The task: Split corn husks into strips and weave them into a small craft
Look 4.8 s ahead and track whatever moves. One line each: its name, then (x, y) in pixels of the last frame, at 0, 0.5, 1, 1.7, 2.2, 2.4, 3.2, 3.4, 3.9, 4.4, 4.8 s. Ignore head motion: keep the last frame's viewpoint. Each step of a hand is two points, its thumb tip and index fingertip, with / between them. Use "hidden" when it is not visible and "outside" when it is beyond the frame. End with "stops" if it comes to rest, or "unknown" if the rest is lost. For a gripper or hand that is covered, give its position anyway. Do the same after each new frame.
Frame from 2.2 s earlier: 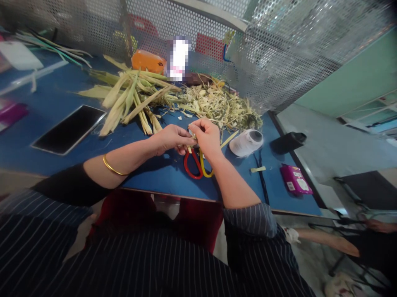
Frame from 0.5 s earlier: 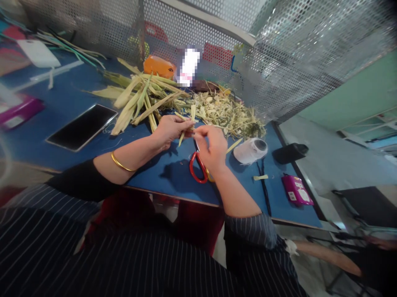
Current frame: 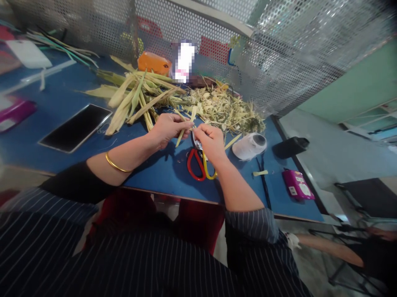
cross-shaped woven corn husk piece: (190, 124) (193, 126) (195, 133) (197, 133) (195, 138) (196, 140) (196, 134) (196, 136) (194, 124) (190, 120) (187, 120)
left hand: (197, 124)/(192, 124) (198, 125)/(194, 128) (203, 135)/(198, 139) (201, 131)/(196, 138) (200, 138)/(190, 145) (200, 140)/(190, 148) (203, 134)/(198, 142) (202, 138)/(199, 143) (200, 127)/(198, 123) (195, 123)/(190, 116) (193, 119)/(189, 117)
right hand: (195, 129)/(197, 140) (203, 121)/(201, 132) (198, 125)/(202, 134) (204, 121)/(205, 130) (195, 128)/(195, 132) (197, 127)/(198, 131) (197, 124)/(202, 133) (199, 123)/(205, 134) (218, 113)/(214, 121) (188, 129)/(190, 140) (191, 126)/(191, 137)

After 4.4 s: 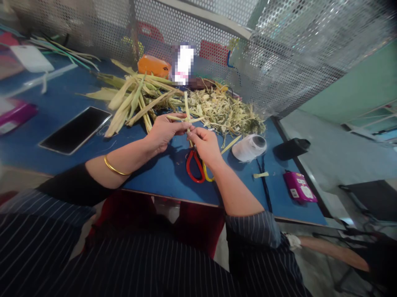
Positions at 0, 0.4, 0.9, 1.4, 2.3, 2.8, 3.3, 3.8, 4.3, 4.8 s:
cross-shaped woven corn husk piece: (189, 122) (186, 121) (194, 133) (193, 136) (196, 134) (190, 123) (188, 120) (188, 123) (188, 118) (191, 122)
left hand: (194, 124)/(189, 118) (191, 121)/(188, 119) (197, 126)/(198, 131) (202, 138)/(199, 140) (198, 128)/(199, 134) (194, 125)/(191, 121) (190, 119)/(190, 123) (195, 125)/(191, 129) (188, 114)/(191, 117) (191, 121)/(194, 120)
right hand: (187, 131)/(189, 141) (189, 128)/(190, 139) (202, 123)/(204, 128) (198, 126)/(202, 132) (219, 113)/(210, 121) (186, 131)/(187, 140) (192, 128)/(193, 140) (192, 131)/(193, 140) (199, 123)/(196, 123) (194, 130)/(193, 135)

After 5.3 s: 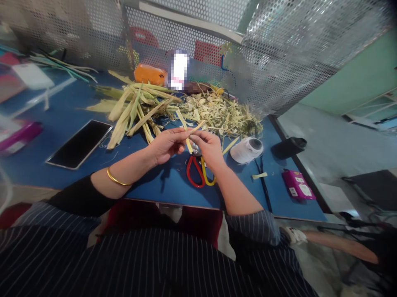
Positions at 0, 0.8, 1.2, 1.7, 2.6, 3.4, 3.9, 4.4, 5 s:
cross-shaped woven corn husk piece: (188, 134) (183, 133) (181, 132) (183, 128) (193, 125) stops
short pale corn husk strip: (259, 176) (259, 176) (259, 176) (259, 176) (255, 157) (199, 129) (197, 131) (197, 133) (196, 140)
left hand: (191, 134)/(194, 133) (187, 132)/(188, 133) (185, 135)/(184, 134) (186, 135)/(186, 128) (183, 127)/(178, 121) (193, 131)/(194, 131) (195, 133)/(193, 136) (198, 134)/(199, 131) (199, 141)/(196, 139)
right hand: (190, 136)/(187, 136) (217, 125)/(213, 122) (226, 155)/(221, 156) (226, 151)/(221, 150) (265, 162)/(267, 155) (202, 130)/(202, 126) (199, 132)/(200, 128) (201, 130)/(203, 133) (196, 133)/(200, 135)

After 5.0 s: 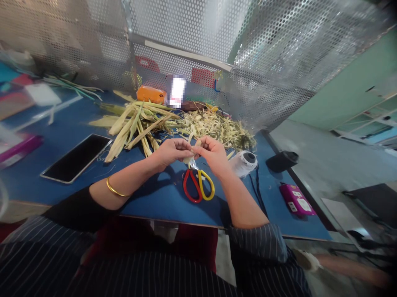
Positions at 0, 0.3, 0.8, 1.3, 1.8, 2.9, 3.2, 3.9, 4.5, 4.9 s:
short pale corn husk strip: (192, 153) (192, 156) (191, 155) (197, 145) (191, 135) (190, 138) (194, 140) (190, 142) (188, 134) (187, 136)
left hand: (196, 154)/(192, 152) (193, 155)/(190, 156) (195, 157)/(192, 157) (193, 152)/(190, 154) (192, 143)/(191, 146) (193, 143)/(191, 145) (194, 146)/(192, 147) (195, 147)/(189, 149) (190, 145)/(187, 143) (190, 145)/(188, 144)
right hand: (192, 147)/(196, 148) (195, 144)/(197, 146) (193, 145)/(195, 147) (210, 137)/(207, 138) (193, 153)/(184, 149) (193, 146)/(193, 149) (193, 147)/(196, 146) (193, 148)/(194, 146) (193, 148)/(190, 148) (193, 147)/(189, 147)

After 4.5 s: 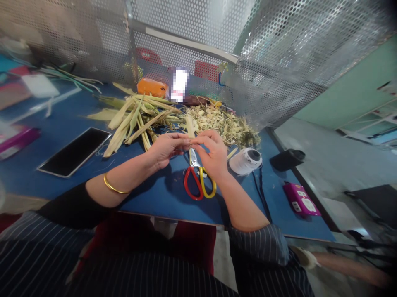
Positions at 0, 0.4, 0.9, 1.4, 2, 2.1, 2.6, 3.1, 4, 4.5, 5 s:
short pale corn husk strip: (190, 129) (189, 131) (190, 134) (193, 132) (199, 136) (199, 137) (196, 140) (190, 129) (194, 138) (192, 135) (191, 133)
left hand: (192, 141)/(189, 139) (192, 141)/(189, 139) (194, 142)/(189, 142) (196, 144)/(193, 144) (197, 147)/(195, 144) (197, 147)/(195, 144) (199, 144)/(193, 145) (196, 141)/(191, 144) (198, 145)/(193, 144) (197, 141)/(192, 142) (193, 142)/(191, 141)
right hand: (195, 144)/(192, 143) (195, 143)/(191, 143) (196, 141)/(194, 145) (196, 142)/(196, 144) (197, 142)/(198, 144) (197, 142)/(199, 143) (198, 141)/(203, 139) (196, 143)/(192, 142) (198, 142)/(201, 139) (197, 141)/(202, 136) (197, 143)/(192, 137)

